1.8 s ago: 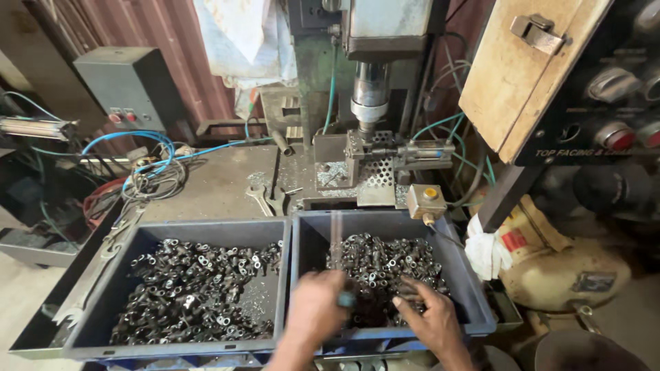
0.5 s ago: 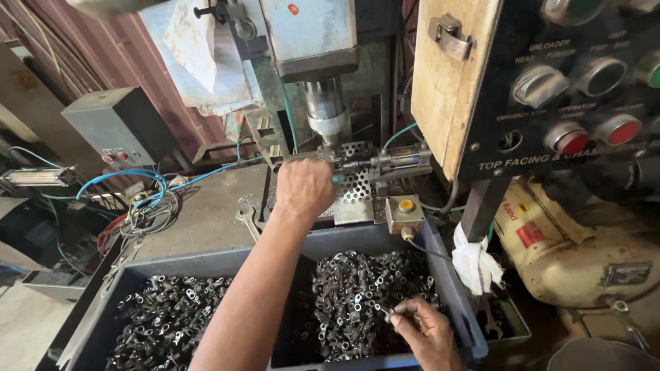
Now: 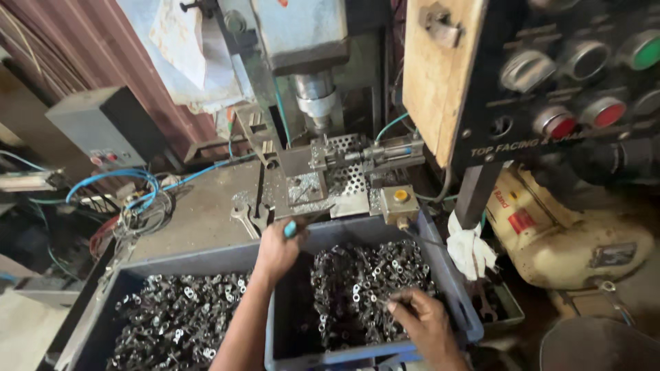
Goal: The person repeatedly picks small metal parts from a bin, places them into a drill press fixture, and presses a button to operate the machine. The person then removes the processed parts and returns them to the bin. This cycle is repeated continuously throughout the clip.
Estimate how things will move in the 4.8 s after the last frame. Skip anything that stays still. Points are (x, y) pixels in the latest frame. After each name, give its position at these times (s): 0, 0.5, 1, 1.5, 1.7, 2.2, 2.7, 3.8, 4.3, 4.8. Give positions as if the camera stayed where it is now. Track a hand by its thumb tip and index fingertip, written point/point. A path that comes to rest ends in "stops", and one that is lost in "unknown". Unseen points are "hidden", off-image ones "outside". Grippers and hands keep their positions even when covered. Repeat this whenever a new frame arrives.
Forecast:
blue-handled metal file: (307, 218) (309, 250) (311, 251) (312, 250) (313, 249) (313, 245) (310, 245) (183, 307) (180, 316) (180, 322)
small dark metal rocker part: (386, 302) (356, 238) (341, 165) (331, 158) stops
left hand: (304, 233)/(302, 225) (305, 267)/(304, 249) (307, 266)/(306, 249) (308, 266)/(306, 247) (308, 267)/(307, 247) (308, 265)/(306, 245) (309, 263)/(307, 244) (187, 323)/(188, 337) (186, 336)/(188, 346) (193, 343)/(194, 349)
right hand: (392, 308)/(392, 301) (381, 235)/(380, 231) (363, 164)/(365, 164) (360, 182)/(361, 167) (398, 200)/(403, 185) (394, 212)/(412, 176) (368, 313)/(371, 274) (373, 306)/(404, 263) (372, 311)/(394, 269) (369, 314)/(389, 273)

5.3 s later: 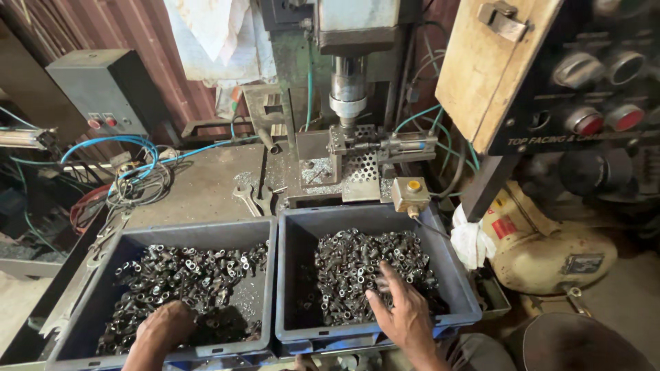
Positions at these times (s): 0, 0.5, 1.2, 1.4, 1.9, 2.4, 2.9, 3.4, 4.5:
blue-handled metal file: (175, 300) (337, 242) (332, 169) (347, 158) (297, 238) (315, 250) (319, 245) (318, 245) (304, 239)
small dark metal rocker part: hidden (382, 278) (386, 278) (386, 281) (387, 276) (367, 196) (362, 151) (351, 144) (351, 144)
left hand: (184, 321)/(184, 327) (358, 286)/(356, 272) (322, 172)/(326, 167) (333, 157)/(330, 164) (305, 242)/(303, 233) (312, 259)/(314, 243) (313, 257)/(315, 245) (312, 256)/(315, 245) (308, 246)/(303, 232)
right hand: (370, 293)/(383, 261) (382, 283)/(380, 268) (374, 289)/(381, 270) (374, 292)/(377, 275) (383, 287)/(380, 280) (377, 199)/(375, 195) (371, 153)/(374, 154) (395, 193)/(401, 175) (382, 290)/(392, 260)

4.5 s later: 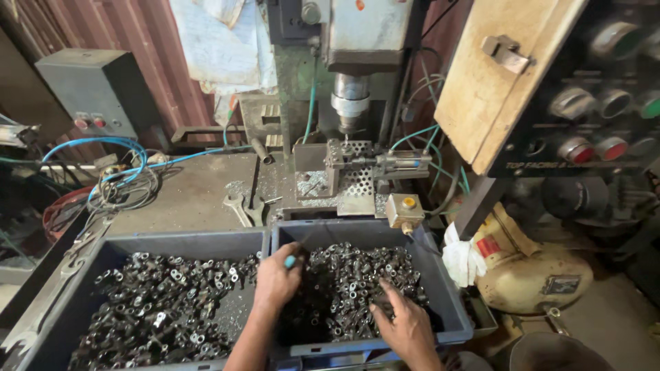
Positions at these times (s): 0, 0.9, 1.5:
blue-handled metal file: (296, 253) (196, 284) (198, 277)
left hand: (300, 259)/(295, 245) (204, 309)/(202, 317) (210, 299)/(206, 306)

